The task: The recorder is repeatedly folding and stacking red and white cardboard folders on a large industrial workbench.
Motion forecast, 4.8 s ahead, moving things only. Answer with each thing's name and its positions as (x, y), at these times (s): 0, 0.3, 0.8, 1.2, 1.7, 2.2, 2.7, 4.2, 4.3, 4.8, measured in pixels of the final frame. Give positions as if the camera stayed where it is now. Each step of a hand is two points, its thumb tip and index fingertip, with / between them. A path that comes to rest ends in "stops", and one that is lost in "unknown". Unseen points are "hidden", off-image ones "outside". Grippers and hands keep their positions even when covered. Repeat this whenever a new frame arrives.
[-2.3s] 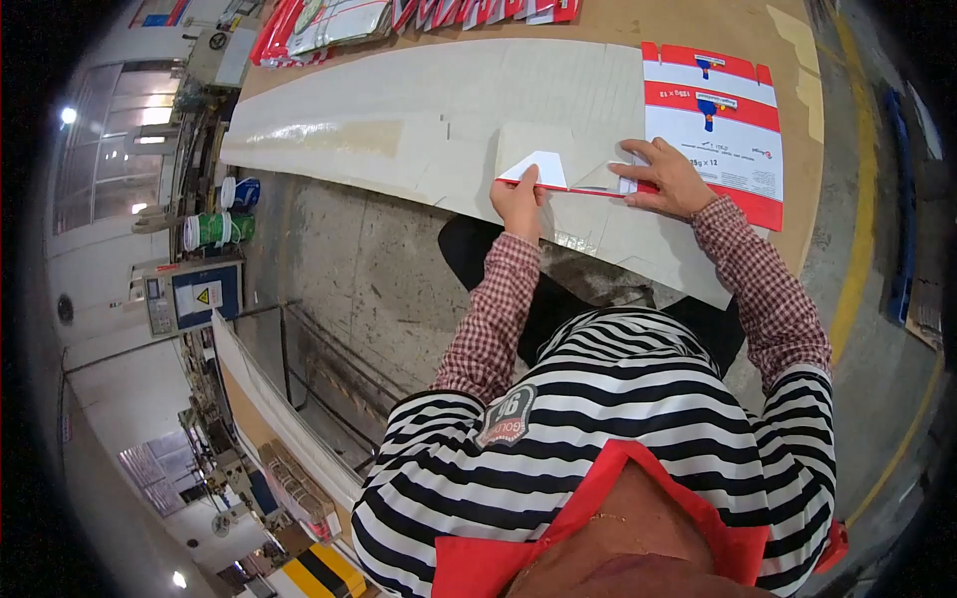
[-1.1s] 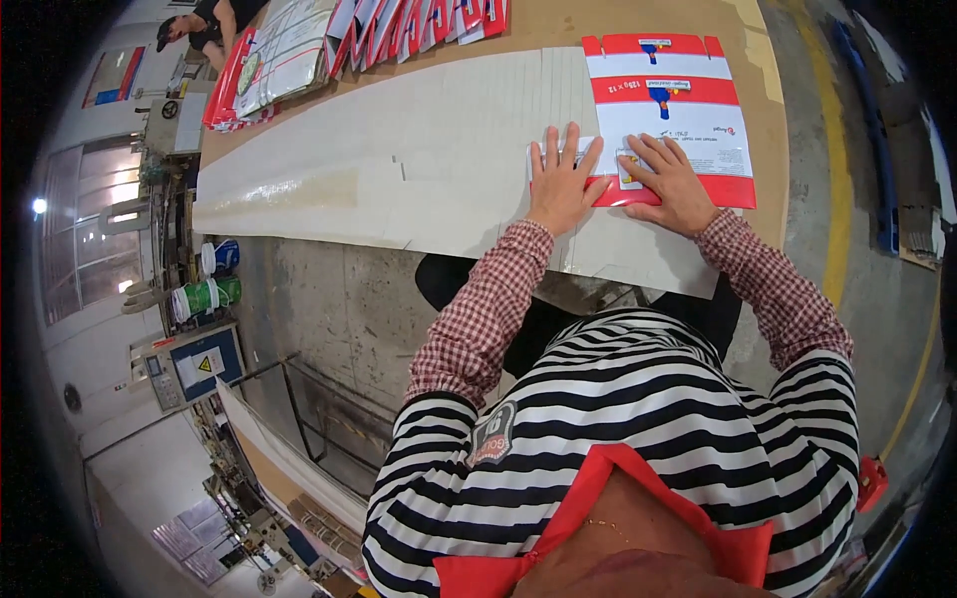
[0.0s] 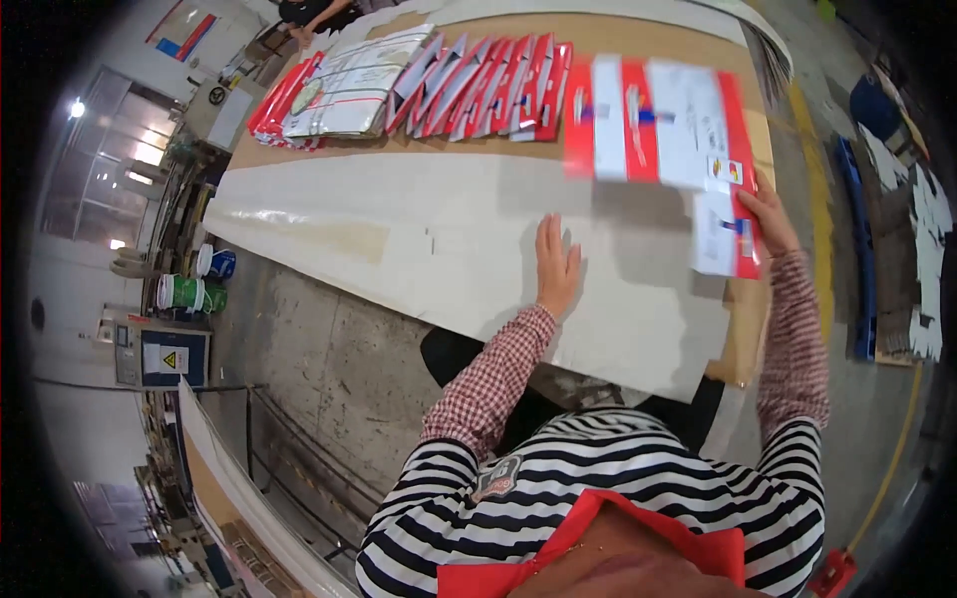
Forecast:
red and white cardboard carton: (673, 135) (630, 127) (559, 118) stops
red and white cardboard carton: (598, 269) (598, 269) (598, 269) (577, 264) (638, 282) (661, 269) (660, 274) (656, 230) (670, 233) (645, 221)
left hand: (575, 245)/(554, 213) (571, 252)/(546, 220) (566, 259)/(539, 230) (616, 252)/(596, 222) (622, 333)/(649, 319) (672, 316)/(667, 307) (632, 345)/(649, 317) (583, 307)/(590, 279) (594, 280)/(594, 261) (545, 265)/(539, 252)
right hand: (731, 195)/(734, 167) (692, 134)/(685, 113) (586, 156)/(582, 136) (704, 395)/(677, 341) (764, 381)/(750, 348) (756, 329)/(777, 305) (696, 352)/(706, 309) (687, 278)/(687, 232) (695, 273)/(709, 226) (638, 289)/(640, 263)

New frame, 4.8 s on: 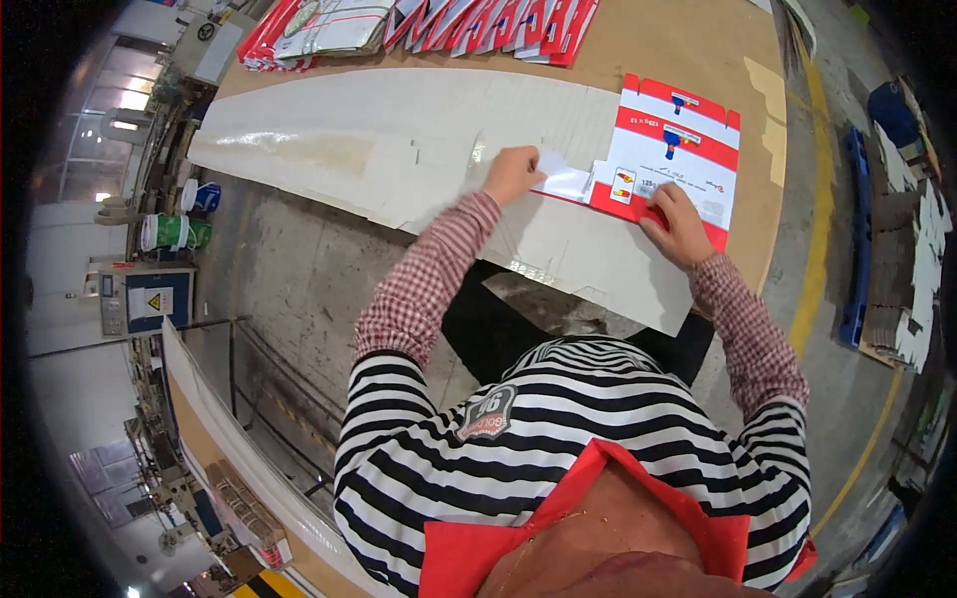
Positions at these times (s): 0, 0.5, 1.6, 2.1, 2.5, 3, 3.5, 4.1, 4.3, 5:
red and white cardboard carton: (650, 154) (641, 162) (668, 162) (665, 166) (667, 159) (676, 133) (671, 99) (576, 38) stops
red and white cardboard carton: hidden hidden hidden hidden hidden hidden (567, 186) (567, 186) (578, 189) (617, 207)
left hand: (540, 186)/(534, 172) (490, 197)/(500, 167) (587, 203)/(588, 144) (588, 199)/(594, 159) (588, 177)/(601, 152) (577, 147)/(579, 117) (546, 148)/(523, 119) (561, 156)/(537, 127) (581, 155)/(560, 126) (616, 243)/(642, 232)
right hand: (639, 220)/(642, 193) (579, 212)/(575, 180) (612, 216)/(620, 162) (601, 230)/(616, 177) (617, 217)/(628, 176) (703, 189)/(688, 175) (738, 118)/(735, 93) (599, 55)/(603, 32) (666, 267)/(640, 196) (764, 332)/(752, 298)

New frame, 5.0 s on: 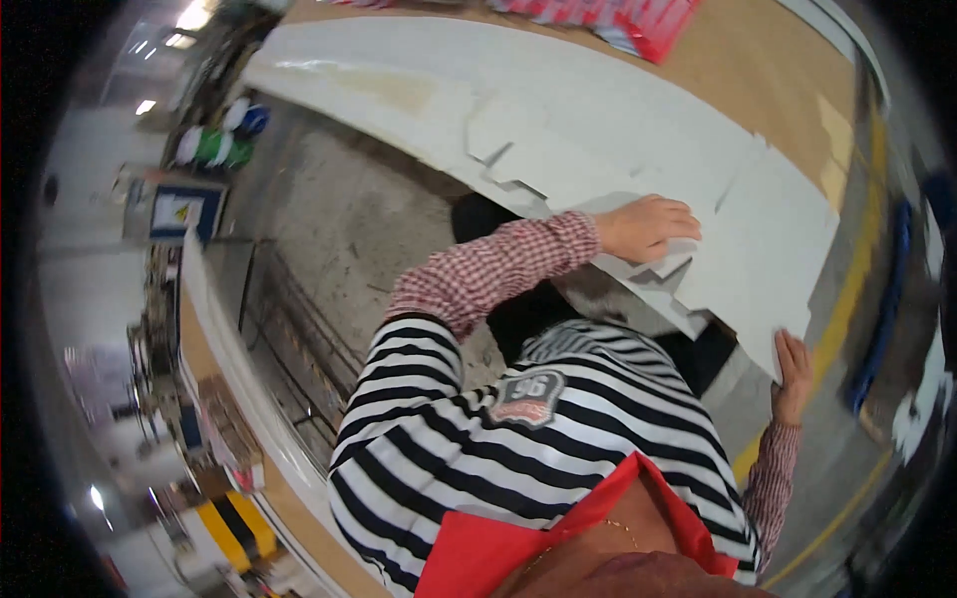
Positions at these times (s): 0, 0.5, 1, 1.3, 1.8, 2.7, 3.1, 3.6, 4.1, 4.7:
red and white cardboard carton: (673, 209) (725, 235) (725, 233) (728, 234) (722, 223) (729, 193) (720, 193) (712, 195) stops
left hand: (667, 244)/(694, 239) (719, 289)/(722, 279) (677, 265)/(694, 242) (703, 312)/(732, 285) (708, 341)/(745, 285) (631, 177)/(625, 165) (598, 205)/(620, 186) (555, 206)/(584, 182) (556, 219)/(589, 192) (569, 186)/(599, 169)
right hand: (782, 369)/(780, 333) (791, 332)/(812, 320) (734, 314)/(749, 278) (753, 319)/(778, 290) (770, 278)/(796, 255) (712, 253)/(734, 220) (651, 230)/(654, 187) stops

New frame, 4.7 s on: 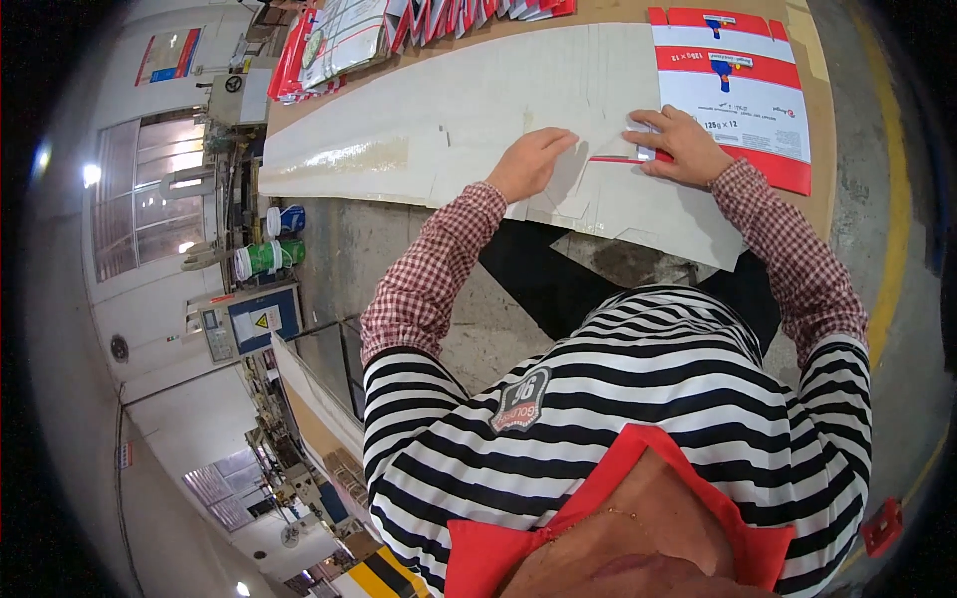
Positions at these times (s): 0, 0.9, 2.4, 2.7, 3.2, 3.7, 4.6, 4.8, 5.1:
red and white cardboard carton: (695, 109) (694, 106) (712, 92) (716, 94) (718, 96) (732, 65) outside outside outside
red and white cardboard carton: hidden hidden hidden hidden hidden hidden (640, 106) (640, 106) (616, 134)
left hand: (559, 165)/(576, 136) (559, 185)/(582, 161) (659, 174)/(645, 94) (664, 166)/(648, 99) (670, 127)/(661, 90) (659, 103)/(666, 80) (623, 111)/(593, 84) (623, 112)/(593, 84) (664, 107)/(640, 82)
right hand: (647, 166)/(630, 132) (655, 160)/(633, 129) (705, 169)/(691, 114) (698, 178)/(691, 116) (698, 168)/(695, 128) (798, 144)/(785, 126) outside outside (773, 271)/(735, 184)

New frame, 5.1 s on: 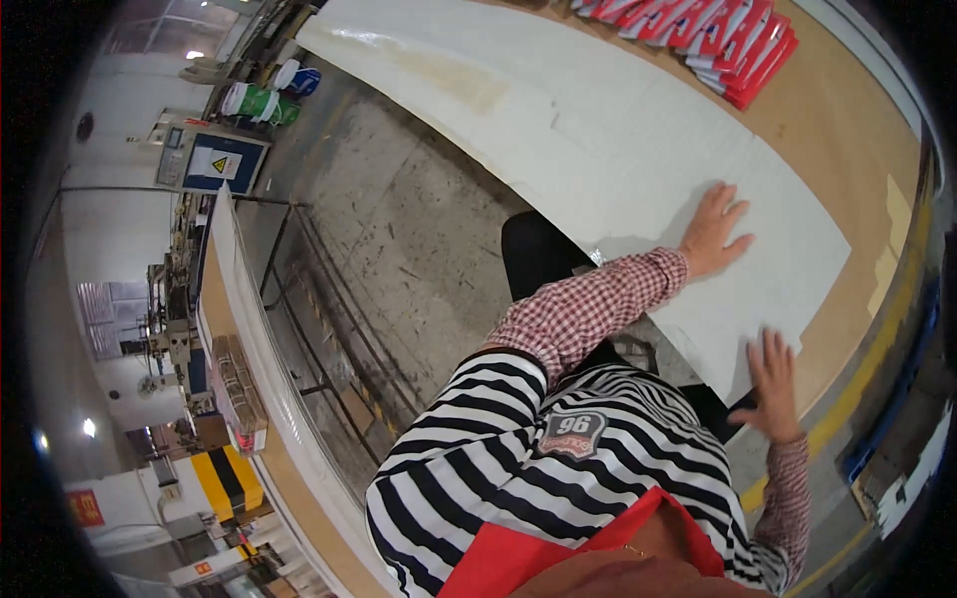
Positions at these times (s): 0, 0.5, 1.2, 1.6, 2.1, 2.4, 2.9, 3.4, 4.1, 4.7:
red and white cardboard carton: (695, 232) (724, 251) (782, 291) (790, 309) (790, 308) (780, 299) (788, 259) (807, 267) (777, 246) (773, 240)
left hand: (746, 240)/(742, 206) (714, 264)/(732, 261) (740, 351)/(770, 350) (754, 358)/(775, 344) (746, 309)/(761, 287) (746, 387)/(784, 352) (706, 309)/(727, 254) (702, 235)/(709, 227) (648, 229)/(671, 211) (618, 167)/(599, 156)
right hand: (738, 413)/(756, 336) (779, 411)/(781, 379) (788, 442)/(811, 421) (785, 377)/(815, 358) (769, 380)/(792, 352) (825, 447)/(841, 451) (768, 309)/(777, 268) (784, 311)/(814, 280) (700, 259)/(707, 220) (691, 258)/(701, 219)

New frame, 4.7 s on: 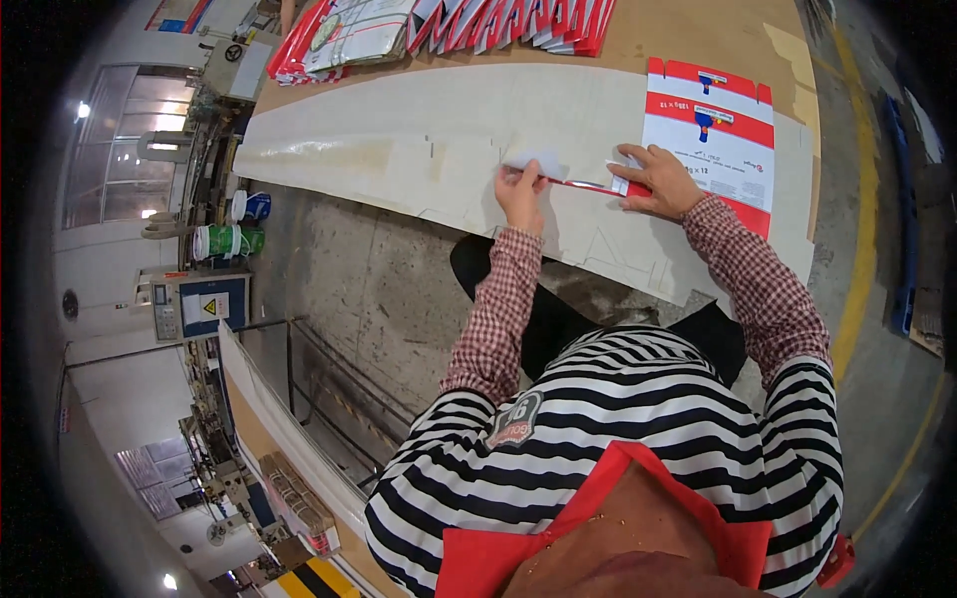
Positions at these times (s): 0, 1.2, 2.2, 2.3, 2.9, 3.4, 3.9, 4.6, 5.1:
red and white cardboard carton: (682, 147) (701, 149) (751, 45) (727, 67) (618, 6) (618, 6) (618, 6) hidden hidden
left hand: (526, 162)/(509, 161) (638, 194)/(640, 152) (615, 144)/(595, 111) (612, 148)/(589, 118) (625, 155)/(601, 125) (642, 158)/(622, 130) (683, 228)/(690, 219) (660, 262)/(665, 256) (664, 269)/(666, 263)
right hand: (622, 205)/(616, 167) (648, 218)/(656, 170) (799, 121)/(798, 96) (815, 102)/(810, 79) (632, 19)/(643, 7) (759, 350)/(751, 266) (779, 348)/(758, 276) (770, 344)/(752, 271) (763, 330)/(752, 274)

